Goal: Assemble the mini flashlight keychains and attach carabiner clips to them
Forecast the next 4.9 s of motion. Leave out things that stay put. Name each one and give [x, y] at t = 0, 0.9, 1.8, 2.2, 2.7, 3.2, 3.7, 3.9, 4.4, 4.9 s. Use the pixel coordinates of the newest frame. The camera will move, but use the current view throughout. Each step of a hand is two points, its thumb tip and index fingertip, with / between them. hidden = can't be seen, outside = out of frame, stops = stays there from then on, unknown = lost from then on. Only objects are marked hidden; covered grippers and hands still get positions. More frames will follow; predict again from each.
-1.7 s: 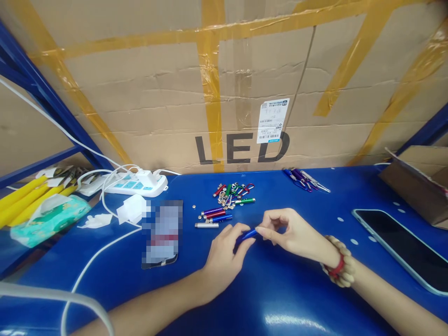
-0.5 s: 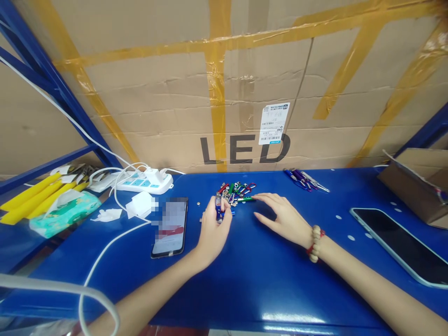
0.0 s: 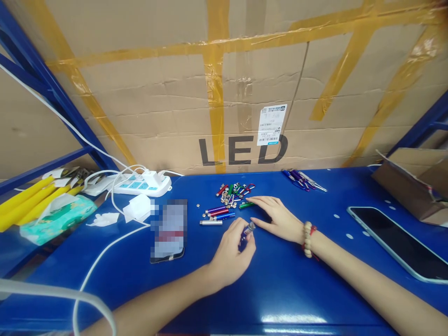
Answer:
blue mini flashlight: [246, 234] [234, 226] [241, 225] [244, 225] [246, 228] [244, 224] [251, 237] [255, 245] [250, 238] [251, 239]
green carabiner clip: hidden hidden hidden hidden hidden hidden hidden hidden [249, 191] [266, 198]
left hand: [251, 234]/[248, 242] [240, 218]/[240, 225] [244, 235]/[249, 235] [244, 237]/[250, 237] [245, 239]/[251, 241] [244, 232]/[250, 232] [248, 249]/[254, 253] [248, 254]/[254, 259] [247, 249]/[253, 254] [248, 250]/[254, 254]
right hand: [252, 218]/[244, 200] [247, 218]/[241, 203] [248, 217]/[244, 199] [246, 223]/[239, 204] [246, 226]/[238, 203] [246, 222]/[239, 204] [245, 217]/[236, 203] [234, 206]/[230, 188] [246, 200]/[245, 199] [255, 183]/[255, 184]

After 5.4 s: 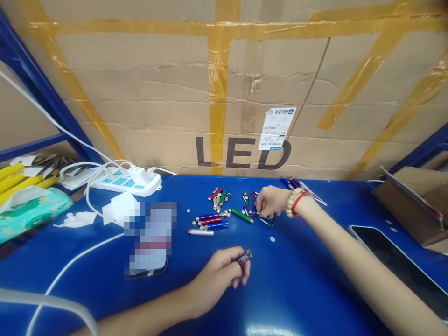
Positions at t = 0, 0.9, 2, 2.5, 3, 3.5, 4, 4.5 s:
blue mini flashlight: [244, 259] [225, 239] [225, 239] [228, 244] [225, 243] [231, 250] [229, 248] [234, 245]
blue carabiner clip: hidden [247, 241] [251, 256] [248, 251] [246, 254] [246, 263] [244, 256] [250, 237]
silver carabiner clip: [254, 196] [263, 199] stops
left hand: [239, 273]/[246, 277] [245, 241]/[229, 244] [240, 240]/[228, 247] [246, 250]/[232, 252] [239, 242]/[227, 250] [244, 249]/[233, 256] [242, 248]/[231, 254] [239, 249]/[235, 253]
right hand: [266, 216]/[261, 217] [253, 249]/[244, 241] [248, 264]/[241, 259] [252, 249]/[241, 246] [250, 260]/[238, 248] [246, 267]/[242, 262] [247, 258]/[243, 263] [257, 244]/[245, 234]

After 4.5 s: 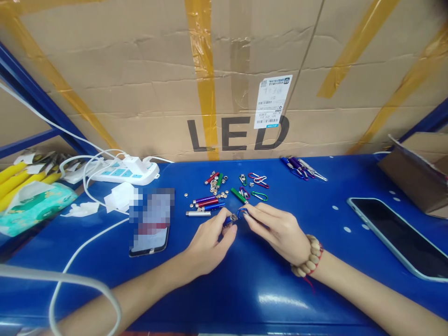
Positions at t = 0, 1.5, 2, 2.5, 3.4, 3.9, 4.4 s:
blue mini flashlight: [228, 222] [222, 218] [216, 215] [222, 221] [225, 223] [220, 217] [233, 220]
blue carabiner clip: [243, 213] [249, 209] [239, 214] [238, 227] [240, 217] [239, 218] [245, 218]
left hand: [233, 225]/[230, 229] [239, 219]/[226, 223] [235, 210]/[223, 219] [234, 218]/[225, 227] [237, 223]/[229, 227] [237, 217]/[226, 221] [237, 221]/[236, 233]
right hand: [249, 218]/[239, 211] [249, 210]/[239, 207] [240, 217]/[231, 209] [240, 233]/[233, 221] [245, 222]/[236, 216] [243, 217]/[234, 209] [246, 215]/[244, 215]

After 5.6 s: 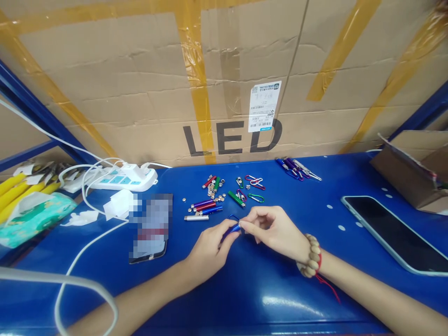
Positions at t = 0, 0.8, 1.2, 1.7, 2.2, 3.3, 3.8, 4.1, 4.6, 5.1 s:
blue mini flashlight: [231, 231] [235, 234] [228, 226] [218, 213] [216, 218] hidden [226, 220] [224, 216] [281, 172] [282, 173]
blue carabiner clip: [234, 221] [236, 221] [240, 221] [238, 221] [232, 227] [241, 212] [238, 215] [240, 212] [289, 162] [296, 171]
left hand: [236, 232]/[242, 230] [238, 237]/[243, 229] [235, 227]/[239, 225] [223, 209]/[225, 219] [229, 217]/[223, 220] unknown
right hand: [235, 228]/[245, 231] [235, 234]/[248, 238] [239, 219]/[239, 226] [237, 227]/[232, 215] [236, 234]/[230, 230] [245, 217]/[241, 219] [242, 221]/[237, 221] [241, 218]/[233, 216] [290, 162]/[282, 169] [292, 172]/[289, 171]

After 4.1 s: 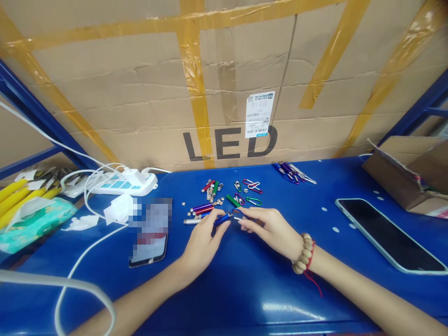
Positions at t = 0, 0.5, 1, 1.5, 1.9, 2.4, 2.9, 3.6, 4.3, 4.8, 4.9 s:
blue mini flashlight: [223, 219] [276, 176] [278, 177] [282, 188] [281, 182] hidden hidden hidden hidden hidden hidden
blue carabiner clip: [237, 215] [283, 167] [291, 175] [295, 184] hidden hidden hidden hidden hidden hidden hidden
blue carabiner clip with cap: hidden hidden hidden hidden hidden hidden hidden [234, 219] [231, 215] [259, 180] [256, 177]
left hand: [228, 222]/[228, 218] [228, 226]/[232, 220] [228, 232]/[234, 226] [228, 231]/[234, 227] [229, 233]/[235, 229] [229, 232]/[236, 231] [231, 236]/[239, 235] [232, 226]/[234, 233] [227, 223]/[233, 219] [224, 227]/[227, 214] [226, 231]/[232, 221]
right hand: [238, 221]/[231, 219] [283, 167]/[278, 173] [288, 176]/[285, 175] [293, 177]/[292, 179] [285, 185]/[285, 186] [285, 173]/[280, 177] [281, 181]/[277, 177] [234, 225]/[227, 214] [235, 226]/[227, 214] [264, 180]/[261, 178] [268, 178]/[265, 177]

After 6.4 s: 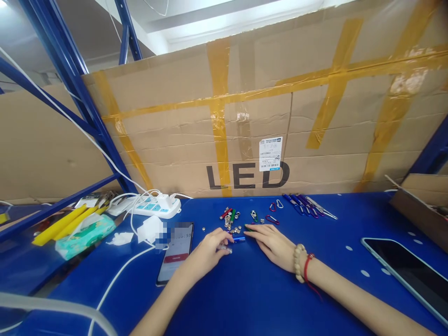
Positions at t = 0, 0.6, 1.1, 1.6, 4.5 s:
green mini flashlight: hidden hidden hidden [250, 228] [263, 228]
silver mini flashlight: hidden hidden [242, 246] [236, 235] [249, 243]
left hand: [230, 250]/[234, 244] [232, 245]/[231, 243] [234, 253]/[235, 250] [227, 243]/[228, 237] unknown

